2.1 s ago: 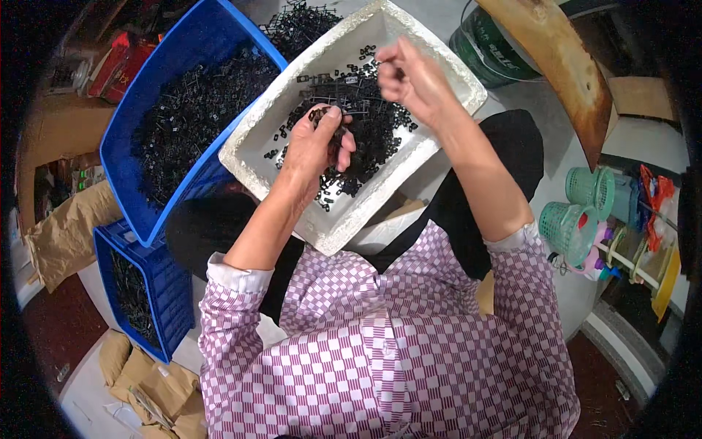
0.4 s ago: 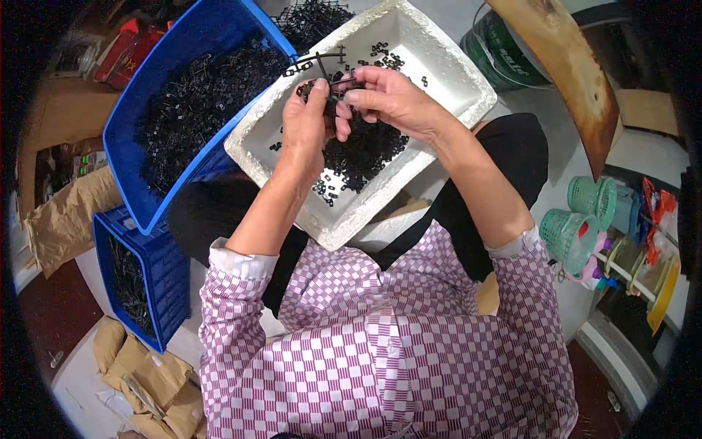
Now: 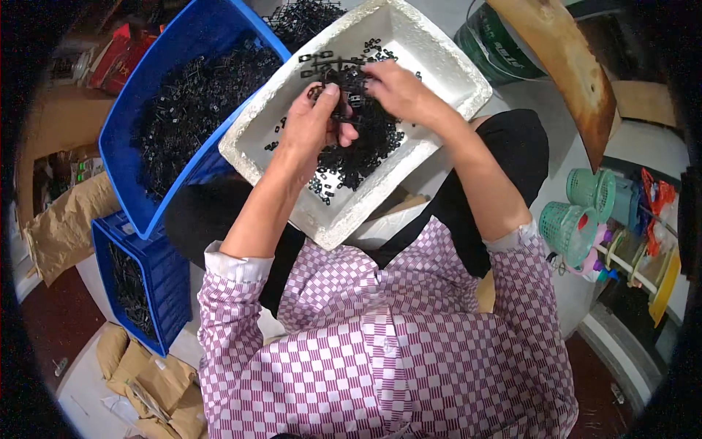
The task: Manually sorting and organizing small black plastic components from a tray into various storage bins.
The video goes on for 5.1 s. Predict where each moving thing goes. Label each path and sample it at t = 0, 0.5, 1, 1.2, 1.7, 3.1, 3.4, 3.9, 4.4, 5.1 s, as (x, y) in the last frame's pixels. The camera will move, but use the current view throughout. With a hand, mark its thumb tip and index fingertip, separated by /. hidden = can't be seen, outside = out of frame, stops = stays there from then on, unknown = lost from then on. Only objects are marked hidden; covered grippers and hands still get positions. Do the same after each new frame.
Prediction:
black plastic sprue with small clips: (336, 86) (352, 52) (307, 76) (302, 80) (299, 80) (344, 113) (356, 119) (353, 117) (343, 113) (349, 134)
left hand: (335, 83)/(342, 98) (300, 74)/(314, 75) (293, 67)/(304, 67) (273, 68)/(292, 68) (261, 65)/(282, 60) (347, 95)/(357, 111) (360, 106)/(368, 118) (350, 93)/(356, 109) (340, 101)/(347, 113) (357, 111)/(358, 127)
right hand: (367, 84)/(370, 81) (385, 44)/(378, 47) (346, 83)/(343, 79) (341, 87)/(337, 88) (331, 90)/(329, 89) (391, 26)/(381, 39) (357, 50)/(344, 73) (371, 37)/(367, 45) (346, 75)/(344, 82) (351, 75)/(348, 88)

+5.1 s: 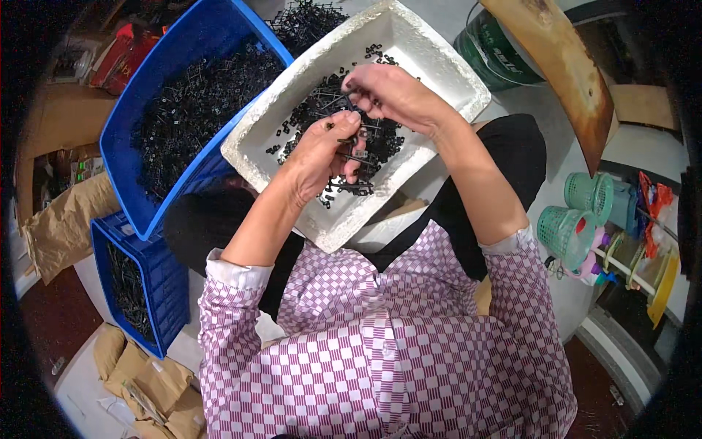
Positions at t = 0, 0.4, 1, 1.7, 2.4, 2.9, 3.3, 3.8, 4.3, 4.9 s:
black plastic sprue with small clips: (351, 137) (368, 146) (352, 120) (324, 95) (291, 97) (300, 92) (309, 90) (347, 110) (286, 91) (278, 7)
left hand: (359, 115)/(360, 130) (383, 124)/(382, 147) (355, 102)/(356, 120) (321, 80)/(326, 89) (272, 73)/(280, 78) (286, 67)/(294, 73) (306, 71)/(309, 78) (356, 105)/(351, 109) (260, 67)/(266, 71) outside
right hand: (354, 79)/(351, 91) (391, 37)/(384, 47) (364, 63)/(360, 75) (331, 96)/(333, 102) (349, 93)/(341, 99) (327, 101)/(325, 104) (328, 104)/(328, 105) (344, 90)/(346, 93) (333, 107)/(328, 110) (333, 176)/(333, 172)

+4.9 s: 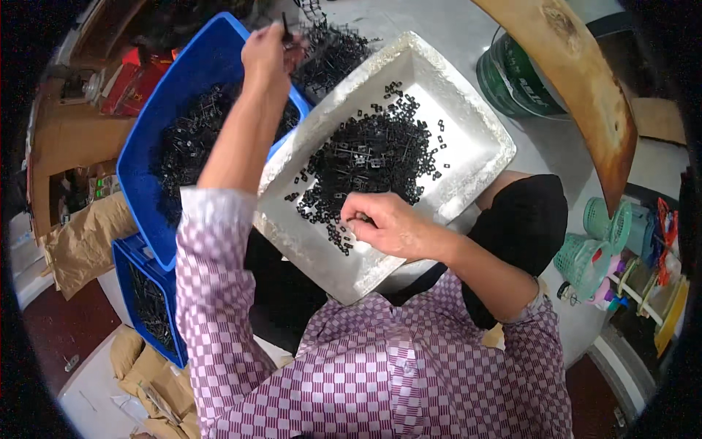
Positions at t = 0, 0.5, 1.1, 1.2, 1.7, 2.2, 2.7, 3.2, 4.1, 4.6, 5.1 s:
black plastic sprue with small clips: hidden hidden (355, 149) (355, 152) (360, 173) (321, 152) (339, 144) (347, 159) (353, 173) (358, 164) (366, 174)
left hand: (280, 21)/(287, 26) (300, 76)/(305, 79) (323, 168)/(310, 151) (319, 168)/(308, 145) (363, 174)/(378, 164) (300, 125)/(318, 122) (320, 127)/(338, 119) (338, 150)/(353, 149) (357, 163)/(362, 169) (360, 157)/(366, 165) (367, 164)/(371, 170)
right hand: (352, 229)/(351, 224) (389, 154)/(391, 141) (363, 135)/(367, 133) (368, 134)/(372, 132) (379, 121)/(378, 117) (410, 104)/(372, 126) (372, 128)/(369, 131) (415, 93)/(407, 108) (443, 82)/(430, 87) (368, 132)/(372, 128) (391, 109)/(394, 114)

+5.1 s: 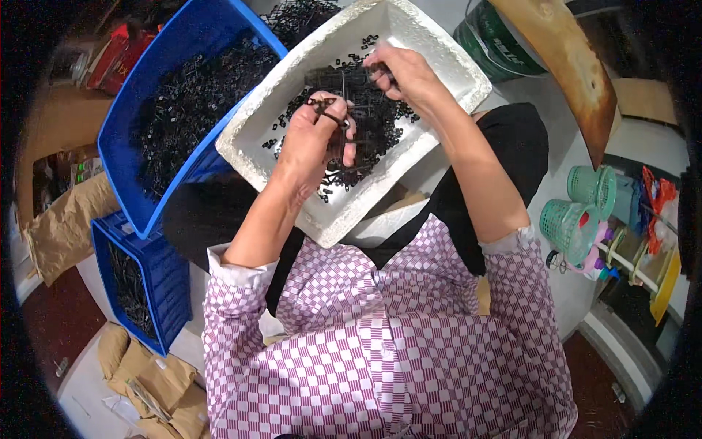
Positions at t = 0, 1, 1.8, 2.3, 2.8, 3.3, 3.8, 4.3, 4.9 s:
black plastic sprue with small clips: (342, 112) (318, 89) (290, 91) (301, 90) (331, 83) (281, 90) (309, 97) (284, 95) (315, 86)
left hand: (343, 102)/(347, 109) (312, 76)/(316, 80) (274, 70)/(282, 74) (289, 67)/(295, 72) (331, 77)/(327, 78) (260, 72)/(269, 72) (284, 73)/(294, 76) (259, 76)/(271, 76) (312, 74)/(316, 82)
right hand: (368, 60)/(371, 66) (329, 86)/(328, 97) (344, 82)/(341, 101) (329, 99)/(329, 109) (339, 95)/(337, 95) (343, 95)/(337, 96) (349, 82)/(351, 80) (331, 114)/(322, 115) (372, 74)/(365, 47)

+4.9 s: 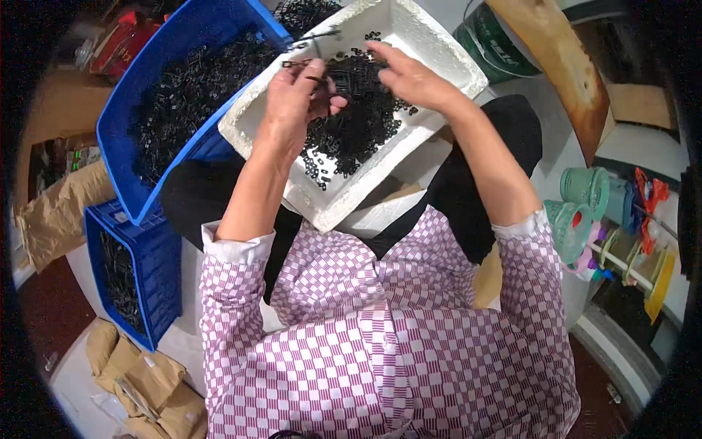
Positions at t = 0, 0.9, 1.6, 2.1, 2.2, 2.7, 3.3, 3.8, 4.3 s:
black plastic sprue with small clips: (322, 72) (313, 60) (322, 67) (330, 80) (330, 83) (335, 86) (359, 96) stops
left hand: (321, 60)/(323, 69) (288, 46)/(303, 47) (306, 55)/(322, 61) (309, 63)/(325, 64) (311, 64)/(326, 66) (324, 70)/(332, 85) (361, 84)/(363, 100) stops
right hand: (376, 67)/(370, 42) (359, 58)/(350, 57) (347, 57)/(346, 62) (346, 65)/(346, 66) (348, 64)/(347, 66) (388, 39)/(370, 58) (368, 41)/(371, 50) (364, 48)/(365, 55) (370, 44)/(365, 52)

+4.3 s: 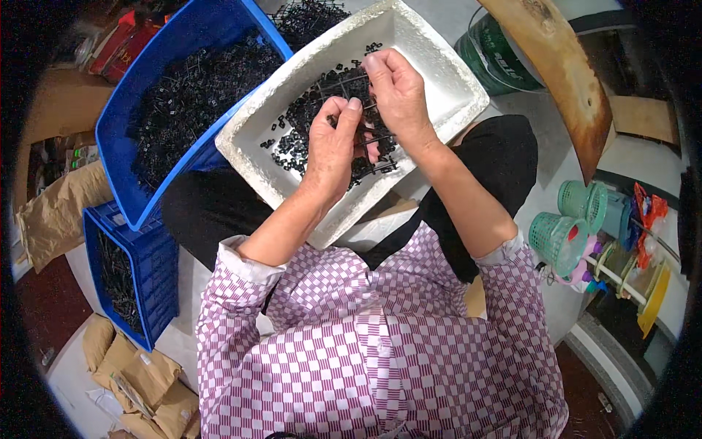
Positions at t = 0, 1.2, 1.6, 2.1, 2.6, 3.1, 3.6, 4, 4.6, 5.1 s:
black plastic sprue with small clips: (353, 116) (345, 117) (353, 117) (365, 130) (363, 125) (337, 113) (328, 99) (324, 97) (313, 92) (325, 92)
left hand: (356, 101)/(360, 116) (342, 100)/(345, 113) (348, 97)/(352, 112) (371, 114)/(370, 127) (369, 117)/(365, 128) (337, 92)/(341, 102) (319, 81)/(324, 90) (314, 75)/(322, 84) (303, 69)/(309, 75) (319, 75)/(323, 82)
right hand: (369, 61)/(364, 68) (346, 90)/(351, 100) (372, 72)/(366, 79) (372, 73)/(376, 72) (370, 76)/(369, 80) (383, 67)/(374, 67) (341, 99)/(335, 98) (354, 92)/(348, 95) (355, 86)/(352, 92) (341, 101)/(340, 99)

